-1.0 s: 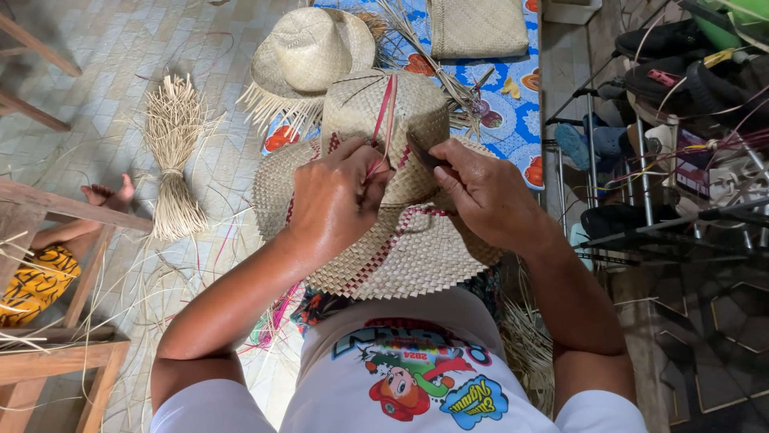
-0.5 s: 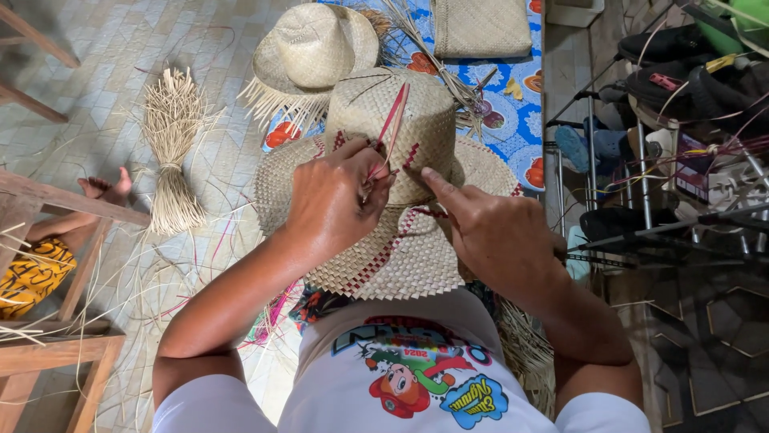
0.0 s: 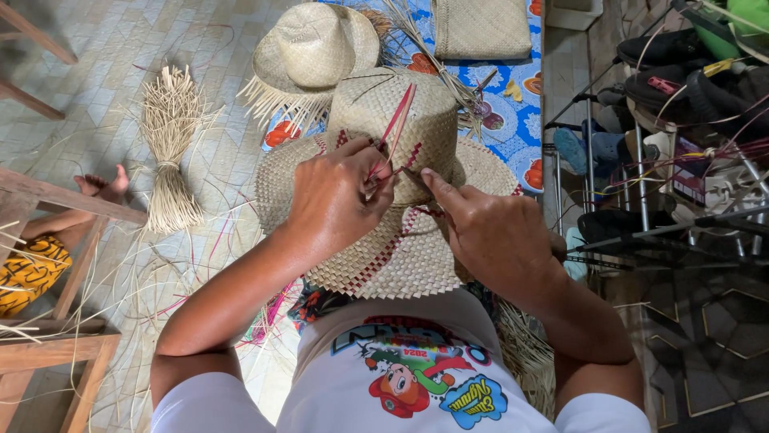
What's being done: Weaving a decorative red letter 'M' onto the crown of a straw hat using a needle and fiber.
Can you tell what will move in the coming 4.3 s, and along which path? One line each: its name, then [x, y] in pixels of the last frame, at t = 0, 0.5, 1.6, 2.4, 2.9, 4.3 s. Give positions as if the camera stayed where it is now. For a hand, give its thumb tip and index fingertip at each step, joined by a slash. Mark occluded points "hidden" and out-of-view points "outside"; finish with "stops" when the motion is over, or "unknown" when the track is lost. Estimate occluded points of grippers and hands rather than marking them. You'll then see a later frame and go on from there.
small dark pointed blade tool: [423, 185] hidden [507, 106] [438, 151] [420, 229] [462, 175]
thin red fiber strip: [396, 120] [420, 140] [407, 164] [411, 163] [346, 148] [404, 177]
left hand: [383, 190]/[380, 185] [401, 186]/[401, 188] [362, 184]/[369, 182] [385, 186]/[387, 179] [365, 152]/[361, 170] [434, 184]/[400, 203]
right hand: [448, 209]/[422, 171] [443, 213]/[422, 164] [512, 113]/[513, 174] [456, 143]/[456, 200] [426, 229]/[449, 264] [421, 184]/[414, 170]

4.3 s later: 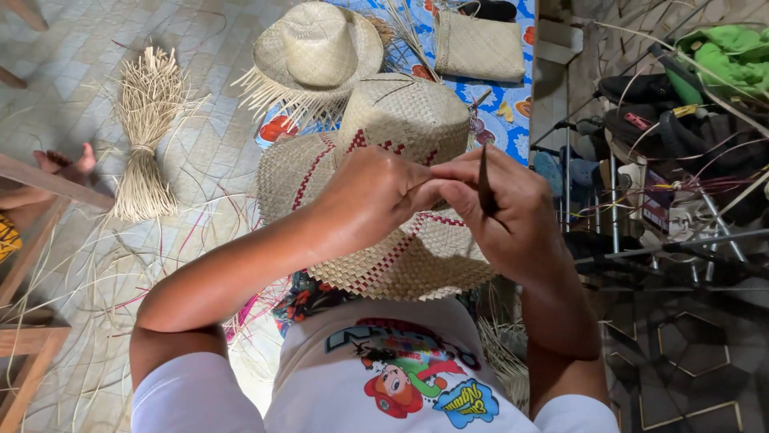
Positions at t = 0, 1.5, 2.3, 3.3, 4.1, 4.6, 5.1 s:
small dark pointed blade tool: [484, 183] [531, 162] [517, 167] [450, 155] [419, 173] [518, 208] [515, 205]
thin red fiber strip: [423, 180] [460, 165] hidden hidden hidden [439, 184] [451, 181]
left hand: [450, 190]/[412, 206] [385, 188]/[399, 178] [392, 186]/[378, 178] [400, 184]/[390, 187] [351, 268]/[367, 281] [418, 184]/[416, 200] [393, 189]/[400, 186]
right hand: [444, 188]/[435, 174] [484, 153]/[500, 171] [464, 168]/[486, 187] [430, 160]/[438, 158] [384, 201]/[441, 154] [455, 186]/[458, 179] [476, 183]/[484, 195]

